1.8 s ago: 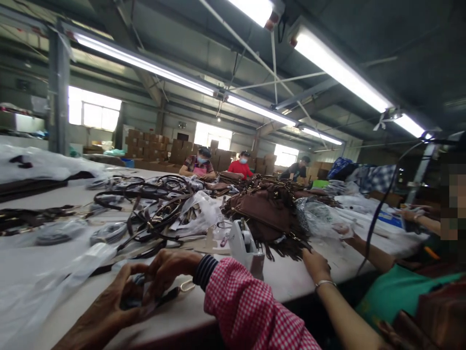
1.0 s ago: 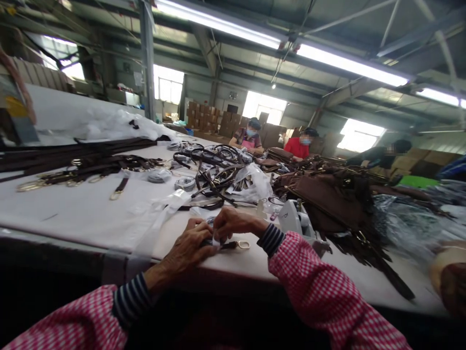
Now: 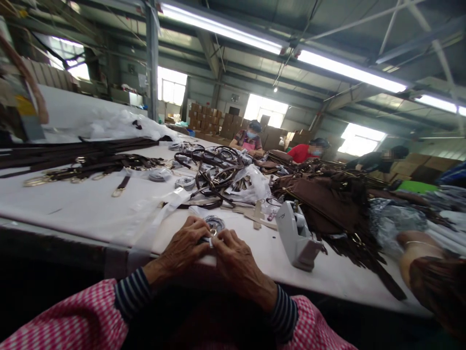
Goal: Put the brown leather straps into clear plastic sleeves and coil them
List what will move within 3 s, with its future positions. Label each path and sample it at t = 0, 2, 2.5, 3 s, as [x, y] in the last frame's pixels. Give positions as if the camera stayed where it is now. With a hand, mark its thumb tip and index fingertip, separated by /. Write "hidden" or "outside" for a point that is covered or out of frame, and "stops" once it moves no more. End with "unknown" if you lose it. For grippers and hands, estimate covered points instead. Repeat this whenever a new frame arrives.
coiled strap in plastic sleeve: [213, 229] hidden [214, 218] [210, 210]
small piece of clear tape: hidden [320, 253] [316, 269] [215, 219]
right hand: [222, 255]/[209, 244] [323, 250]/[327, 260] [312, 260]/[319, 276] [214, 216]/[219, 227]

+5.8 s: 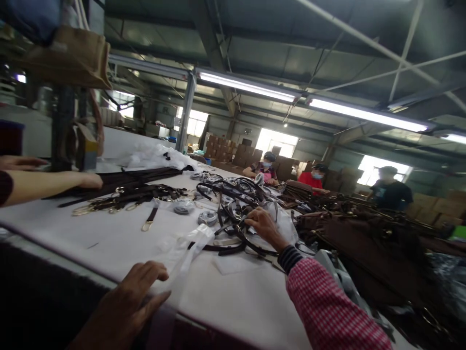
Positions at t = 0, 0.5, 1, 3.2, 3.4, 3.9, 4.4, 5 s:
long clear plastic sleeve: hidden hidden [180, 274] outside outside outside outside outside
left hand: [167, 289]/[167, 283] [178, 254]/[178, 252] [185, 248]/[186, 247] unknown
right hand: [250, 215]/[251, 214] [257, 232]/[253, 232] [208, 230]/[209, 231] [175, 282]/[180, 275] [169, 305]/[167, 300] outside outside outside

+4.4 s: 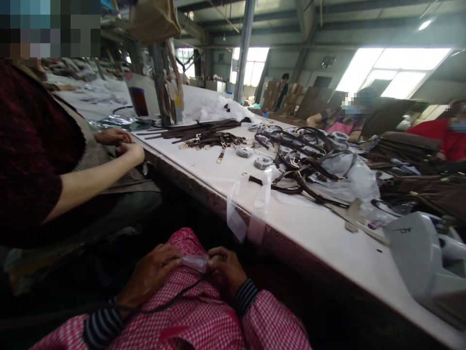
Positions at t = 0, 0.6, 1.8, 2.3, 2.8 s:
long clear plastic sleeve: [193, 262] [202, 238] hidden hidden [265, 188]
left hand: [183, 258]/[183, 264] [187, 242]/[189, 246] unknown
right hand: [207, 263]/[208, 258] [218, 237]/[221, 235] [312, 164]/[305, 168] [328, 159]/[320, 161] [320, 153]/[316, 154]

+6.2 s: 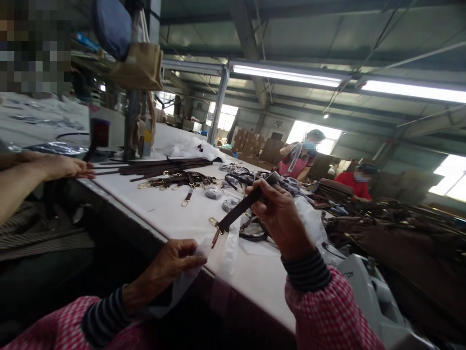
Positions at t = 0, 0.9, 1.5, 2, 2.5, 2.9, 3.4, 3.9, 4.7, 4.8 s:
long clear plastic sleeve: [182, 282] [178, 281] [203, 266] [183, 286] [152, 301] [139, 316] [148, 308] [185, 283] [142, 311] [134, 306]
brown leather strap with gold clasps: [246, 202] [236, 219] [240, 227] [235, 228] [213, 245] [208, 248] [218, 245] [214, 263] [215, 249] [213, 242]
left hand: [209, 258]/[199, 265] [196, 265]/[203, 267] [217, 266]/[214, 265] [220, 257]/[215, 260] [190, 277]/[188, 277] [180, 286]/[185, 285] [199, 274]/[202, 271] [209, 280]/[210, 277] [192, 290]/[187, 300] [187, 288]/[182, 292]
right hand: [261, 180]/[258, 186] [255, 191]/[251, 196] [253, 203]/[250, 211] [238, 215]/[233, 224] [221, 233]/[219, 235] [210, 246]/[208, 243] [201, 261]/[206, 259] [217, 257]/[215, 251] [223, 233]/[216, 225] [226, 224]/[222, 218]

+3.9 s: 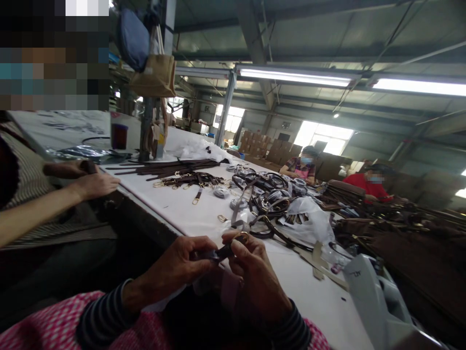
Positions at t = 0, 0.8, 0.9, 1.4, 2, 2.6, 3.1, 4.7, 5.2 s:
long clear plastic sleeve: [200, 267] [165, 289] [159, 284] [162, 287] [178, 294] [190, 276] [170, 289] [182, 266] [186, 261]
brown leather strap with gold clasps: [226, 251] [226, 240] [224, 234] [221, 221] [225, 225] [233, 219] [227, 231] [226, 221] [242, 187]
left hand: [221, 266]/[222, 264] [206, 275]/[201, 284] [202, 272]/[197, 276] [208, 265]/[196, 272] [213, 259]/[206, 275] [214, 265]/[215, 243] [209, 272]/[194, 276] [191, 225]/[201, 222] [215, 207]/[213, 224]
right hand: [229, 244]/[226, 241] [233, 225]/[227, 219] [235, 217]/[231, 213] [216, 221]/[217, 221] [218, 227]/[219, 227] [224, 219]/[225, 222] [213, 238]/[215, 238] [217, 221]/[212, 218] [258, 170]/[254, 167]

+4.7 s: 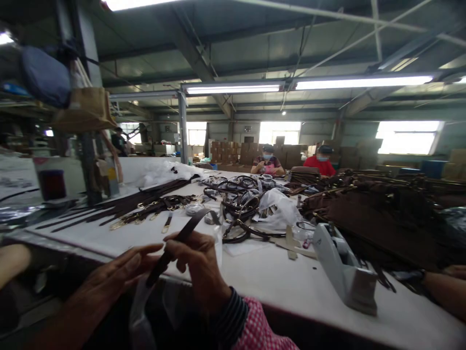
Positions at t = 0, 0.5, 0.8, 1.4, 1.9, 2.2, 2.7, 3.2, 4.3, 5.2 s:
long clear plastic sleeve: [140, 306] [141, 299] [120, 289] [89, 291] [69, 267] [83, 252] [128, 243] [142, 248] [160, 233] [181, 245]
brown leather strap with gold clasps: [178, 240] [189, 202] [175, 180] [163, 193] [148, 147] [136, 127] [174, 125] [190, 191] [182, 144] [193, 175]
left hand: [143, 258]/[161, 251] [167, 231]/[171, 247] [170, 184]/[171, 198] [143, 201]/[144, 221] [126, 148]/[128, 164] [135, 129]/[137, 140] [168, 128]/[168, 140] [168, 198]/[161, 212] [184, 135]/[187, 146] unknown
right hand: [166, 245]/[163, 243] [195, 184]/[194, 181] [177, 172]/[176, 173] [182, 161]/[159, 164] [191, 119]/[167, 122] [150, 90]/[129, 108] [179, 92]/[163, 100] [220, 156]/[203, 156] [186, 109]/[166, 127] [205, 126]/[175, 149]

